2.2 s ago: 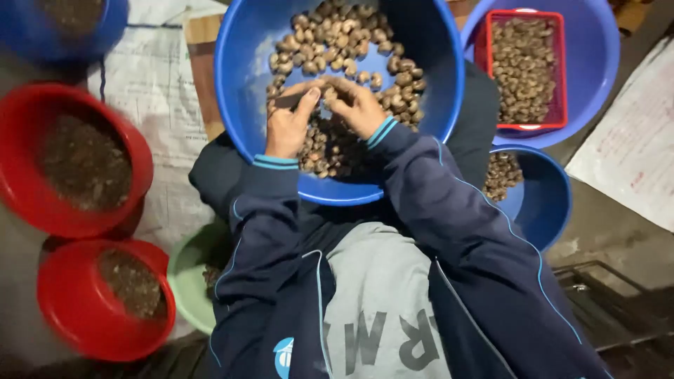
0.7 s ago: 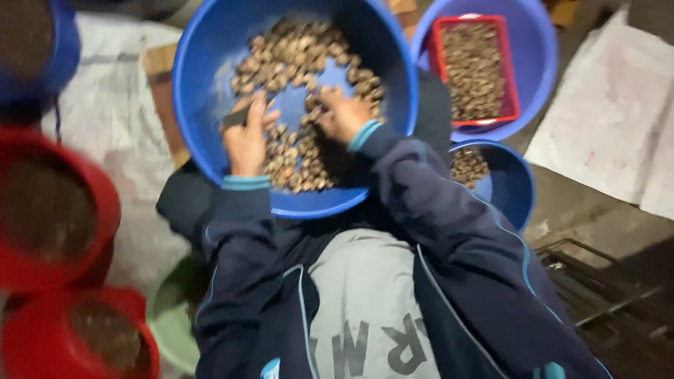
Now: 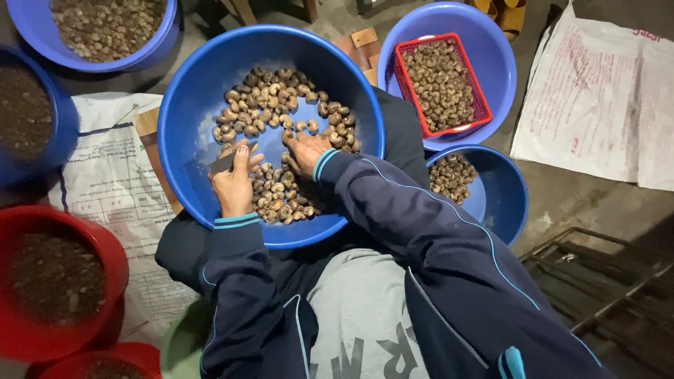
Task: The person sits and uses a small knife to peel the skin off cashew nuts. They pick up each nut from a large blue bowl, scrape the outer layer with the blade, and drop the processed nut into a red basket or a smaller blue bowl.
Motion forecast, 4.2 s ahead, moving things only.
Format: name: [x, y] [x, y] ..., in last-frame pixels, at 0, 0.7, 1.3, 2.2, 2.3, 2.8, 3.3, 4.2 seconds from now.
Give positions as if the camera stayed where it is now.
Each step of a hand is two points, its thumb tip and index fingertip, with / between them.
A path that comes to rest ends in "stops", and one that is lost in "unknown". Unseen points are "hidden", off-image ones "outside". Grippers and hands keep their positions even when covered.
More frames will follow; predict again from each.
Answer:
cashew nut: [288, 137] [265, 146] [265, 147] [285, 136] [324, 123] hidden hidden hidden
right hand: [284, 151]/[292, 148] [269, 145]/[266, 134] [269, 152]/[268, 142] [285, 144]/[287, 137] [324, 127]/[325, 119] [446, 172]/[456, 175] [405, 105]/[405, 92] [282, 153]/[286, 141]

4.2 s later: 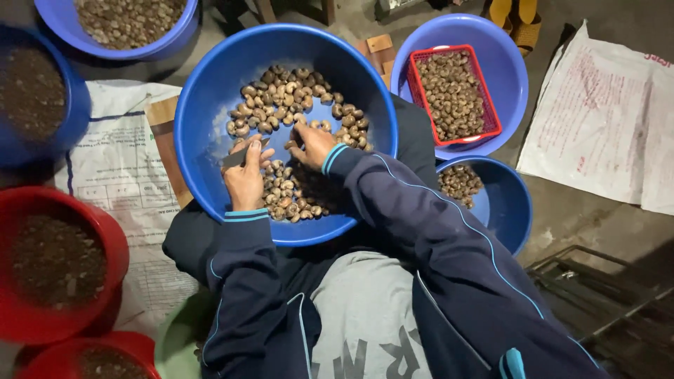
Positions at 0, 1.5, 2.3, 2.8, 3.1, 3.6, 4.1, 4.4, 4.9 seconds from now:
small dark knife: [238, 158] [248, 161] [253, 162] [252, 164] [248, 162] [249, 161] [246, 161] [252, 162] [252, 161]
left hand: [255, 144]/[258, 137] [270, 146]/[273, 139] [276, 150]/[278, 146] [276, 150]/[277, 145] [271, 149]/[274, 144] [272, 150]/[273, 146] [269, 149]/[273, 145] [276, 150]/[279, 145] [276, 150]/[276, 146]
right hand: [292, 151]/[296, 139] [279, 152]/[279, 128] [285, 159]/[281, 137] [286, 157]/[282, 140] [286, 158]/[282, 140] [289, 159]/[282, 142] [290, 159]/[281, 143] [288, 157]/[282, 140] [293, 155]/[282, 146]

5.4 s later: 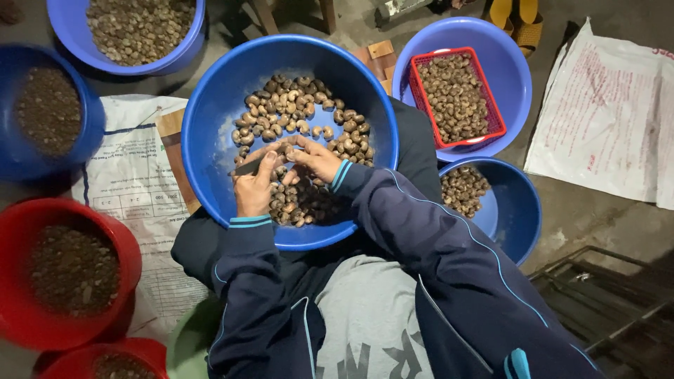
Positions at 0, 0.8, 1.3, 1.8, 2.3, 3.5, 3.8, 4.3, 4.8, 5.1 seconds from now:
small dark knife: [250, 166] [238, 167] [235, 169] [243, 162] [243, 166] [252, 168] stops
cashew nut: [288, 152] [332, 133] hidden hidden hidden hidden hidden hidden hidden hidden
left hand: [272, 152]/[275, 145] [256, 152]/[259, 146] [251, 157]/[252, 149] [260, 152]/[262, 144] [261, 153]/[263, 147] [270, 157]/[274, 151] stops
right hand: [291, 154]/[280, 142] [333, 132]/[329, 119] [463, 176]/[458, 179] [385, 121]/[384, 101] [305, 170]/[295, 161] [289, 157]/[287, 144] stops

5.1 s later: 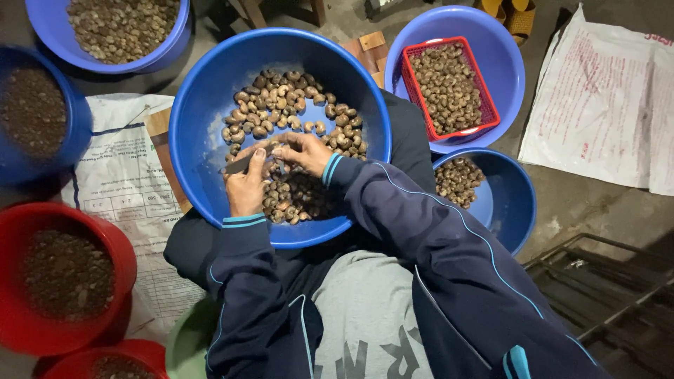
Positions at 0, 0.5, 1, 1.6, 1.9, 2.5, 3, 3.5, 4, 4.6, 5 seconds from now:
small dark knife: [239, 164] [238, 165] [241, 166] [231, 164] [228, 166] [223, 165] [219, 169] [223, 168] [228, 167] [237, 166] [236, 166]
cashew nut: [272, 151] [273, 148] [274, 147] [342, 111] hidden hidden hidden hidden hidden hidden hidden
cashew nut: hidden hidden hidden hidden hidden hidden hidden hidden [278, 165] [274, 148] [273, 149]
left hand: [259, 152]/[262, 146] [259, 150]/[262, 145] [260, 153]/[264, 146] [247, 151]/[251, 145] [248, 152]/[251, 146] [239, 150]/[242, 144] [233, 150]/[238, 143] [239, 151]/[244, 145] [244, 149]/[250, 143] [255, 151]/[262, 146] [254, 151]/[259, 143]
right hand: [277, 151]/[272, 139] [278, 145]/[270, 143] [280, 144]/[275, 143] [343, 115]/[349, 109] [437, 138]/[447, 140] [412, 108]/[407, 102] [282, 193]/[272, 180] [292, 185]/[290, 176] [278, 167]/[281, 157] [279, 149]/[281, 126] [283, 150]/[281, 128]

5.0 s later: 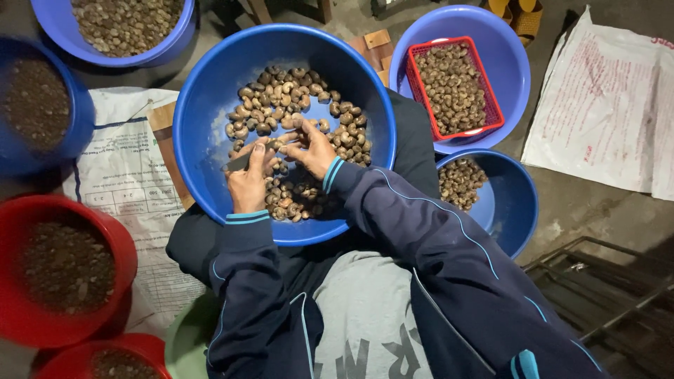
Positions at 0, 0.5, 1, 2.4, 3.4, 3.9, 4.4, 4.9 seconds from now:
small dark knife: [240, 162] [236, 163] [232, 162] [212, 163] [247, 160] stops
cashew nut: [277, 145] [275, 144] [290, 135] hidden hidden hidden hidden hidden
left hand: [259, 147]/[264, 139] [254, 145]/[260, 138] [249, 145]/[255, 138] [220, 146]/[223, 133] [262, 143]/[266, 138] [262, 145]/[267, 138] [265, 144]/[271, 140] [268, 144]/[271, 141]
right hand: [288, 147]/[286, 124] [281, 146]/[283, 129] [295, 138]/[298, 122] [295, 164]/[274, 152] [282, 146]/[279, 133] [284, 147]/[279, 137] [284, 151]/[280, 137] [285, 154]/[281, 139]

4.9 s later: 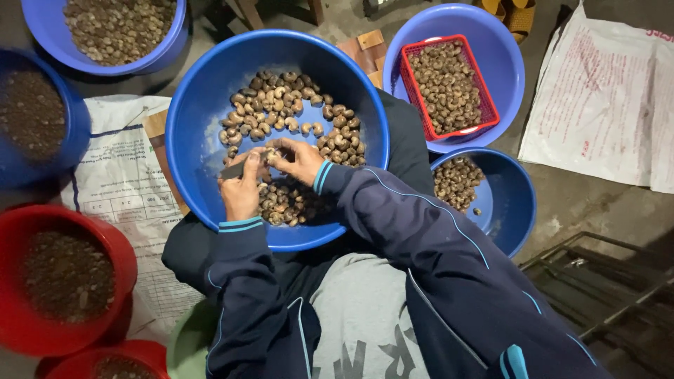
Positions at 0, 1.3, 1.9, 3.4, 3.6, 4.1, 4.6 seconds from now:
small dark knife: [235, 171] [221, 170] [221, 167] [242, 166] [240, 166] [241, 167] [247, 168]
left hand: [253, 152]/[258, 149] [235, 155]/[237, 148] [237, 156]/[234, 145] [258, 154]/[262, 145] [257, 154]/[261, 145] [260, 155]/[265, 145] [267, 152]/[271, 145]
right hand: [273, 160]/[269, 146] [458, 169]/[461, 163] [361, 111]/[358, 98] [277, 143]/[276, 139] [279, 141]/[277, 138] [281, 141]/[276, 133] [277, 159]/[274, 139]

